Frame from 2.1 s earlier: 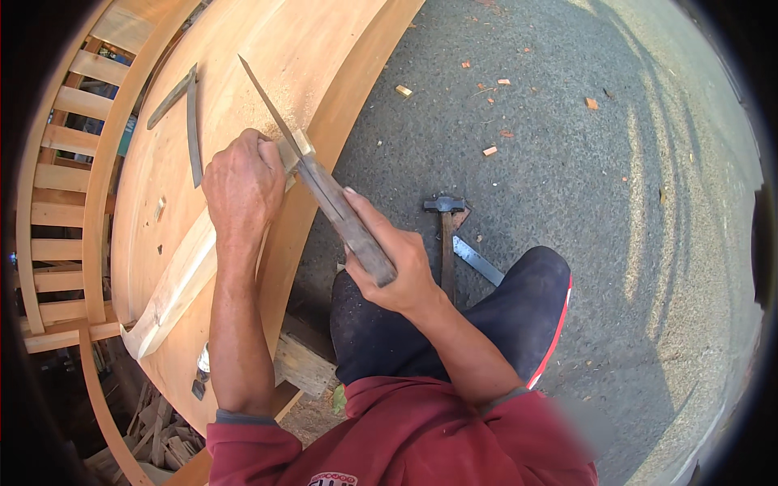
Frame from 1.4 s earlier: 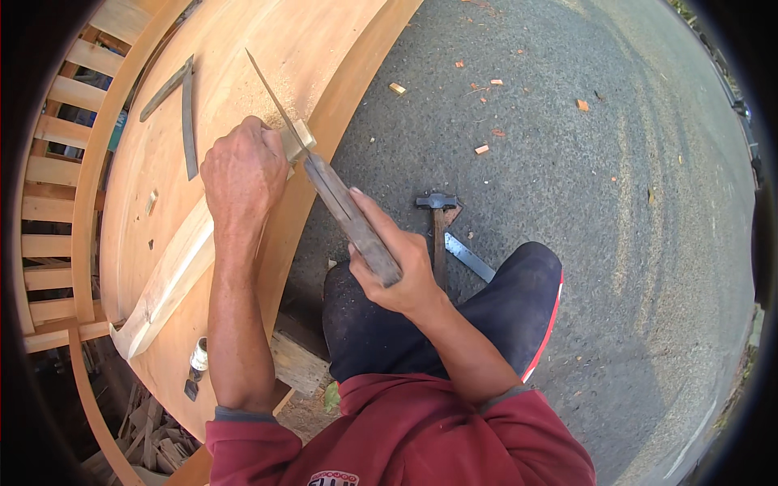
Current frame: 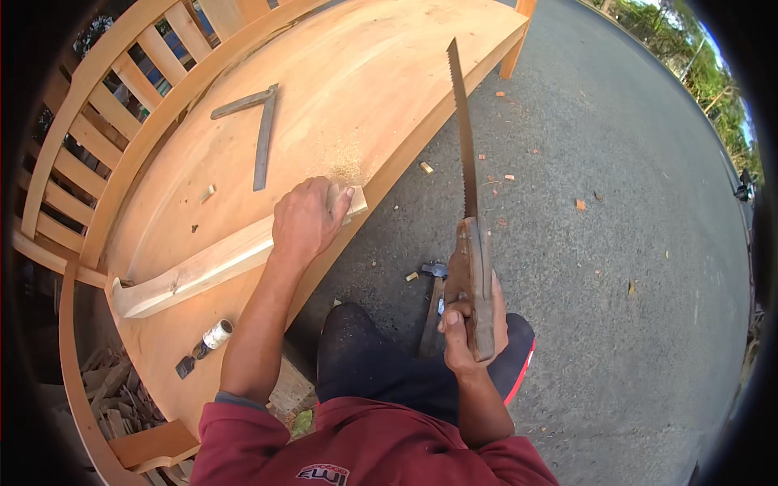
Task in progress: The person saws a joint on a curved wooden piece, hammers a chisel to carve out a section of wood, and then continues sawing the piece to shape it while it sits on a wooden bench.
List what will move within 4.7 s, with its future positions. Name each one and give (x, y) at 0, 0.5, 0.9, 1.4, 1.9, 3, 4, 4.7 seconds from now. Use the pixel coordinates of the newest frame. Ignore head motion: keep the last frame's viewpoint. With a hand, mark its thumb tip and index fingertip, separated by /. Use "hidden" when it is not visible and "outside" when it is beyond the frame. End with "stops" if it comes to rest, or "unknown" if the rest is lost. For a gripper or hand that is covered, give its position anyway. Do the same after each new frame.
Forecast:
hand saw with wooden handle: (470, 231) (383, 300) (352, 334) (342, 319) (347, 327) (357, 335) (335, 332) (309, 323)
curved wooden piece: (225, 259) (193, 302) (190, 308) (194, 304) (197, 302) (205, 294) stops
left hand: (344, 193)/(327, 194) (294, 297)/(279, 285) (281, 305)/(261, 288) (284, 304)/(265, 291) (280, 313)/(262, 300) stops
right hand: (448, 314)/(483, 274) (426, 357)/(424, 312) (406, 381)/(391, 341) (412, 354)/(385, 316) (415, 363)/(384, 319) (418, 369)/(384, 320) (405, 370)/(372, 320) (393, 370)/(361, 322)

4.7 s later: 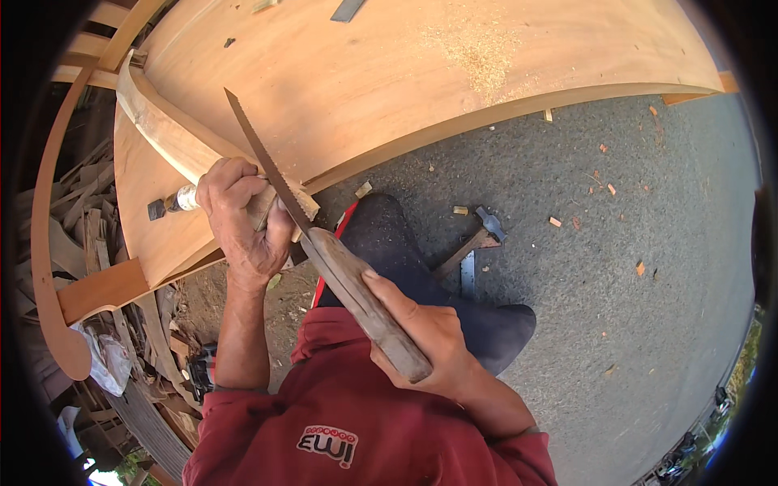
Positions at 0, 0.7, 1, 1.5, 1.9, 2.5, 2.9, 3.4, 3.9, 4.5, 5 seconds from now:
hand saw with wooden handle: (316, 243) (334, 273) (340, 278) (306, 248) (296, 231) (327, 307) (319, 297) (280, 242) (300, 293) (276, 246) (292, 281)
curved wooden piece: (187, 146) (179, 127) (182, 134) (175, 132) (175, 132) (177, 145) (177, 148) (176, 150) (180, 155) stops
left hand: (281, 202)/(261, 179) (260, 183)/(244, 163) (261, 179)/(245, 162) (261, 185)/(245, 168) (251, 184)/(247, 172) (240, 197)/(242, 185) (241, 201)/(245, 186) (236, 205)/(241, 190) (235, 206)/(239, 193) (242, 213)/(242, 198) (239, 211)/(238, 198)
right hand: (388, 360)/(387, 290) (379, 361)/(380, 295) (375, 355)/(379, 292) (349, 336)/(349, 273) (343, 335)/(346, 271) (339, 369)/(348, 327) (336, 361)/(346, 320) (315, 340)/(322, 288) (326, 370)/(332, 325) (307, 345)/(314, 296) (318, 371)/(329, 324)

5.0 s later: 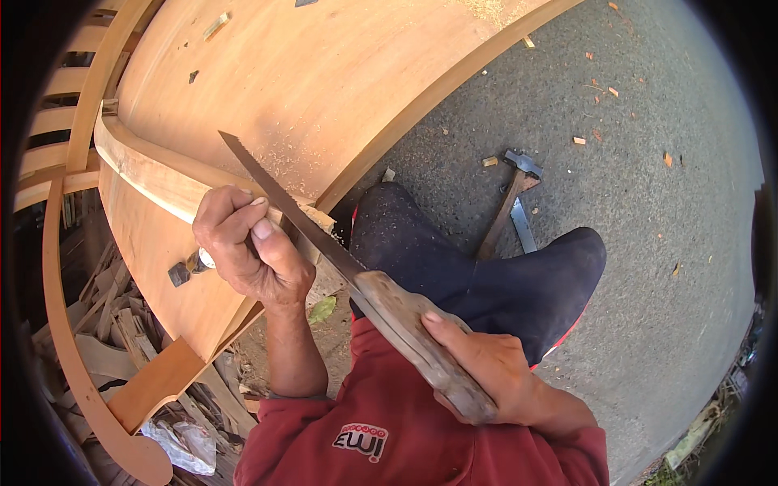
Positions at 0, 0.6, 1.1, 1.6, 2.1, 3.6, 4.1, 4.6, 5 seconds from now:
hand saw with wooden handle: (366, 284) (384, 279) (338, 246) (337, 252) (386, 297) (381, 232) (655, 187) (492, 149) (483, 152)
curved wooden piece: (173, 182) (185, 173) (180, 177) (176, 180) (173, 184) (159, 188) (146, 194) (159, 179) (182, 150)
left hand: (268, 223)/(261, 206) (267, 220)/(263, 201) (264, 224)/(260, 204) (266, 225)/(261, 207) (269, 226)/(263, 207) (290, 209)/(281, 198) (307, 243)/(291, 234) (217, 271)/(184, 257) (225, 263)/(195, 236)
right hand: (435, 380)/(437, 315) (432, 350)/(432, 289) (415, 337)/(413, 276) (413, 336)/(406, 274) (444, 375)/(443, 313) (435, 318)/(432, 261) (585, 243)/(641, 226) (482, 161)/(500, 128) (331, 188)/(299, 120)

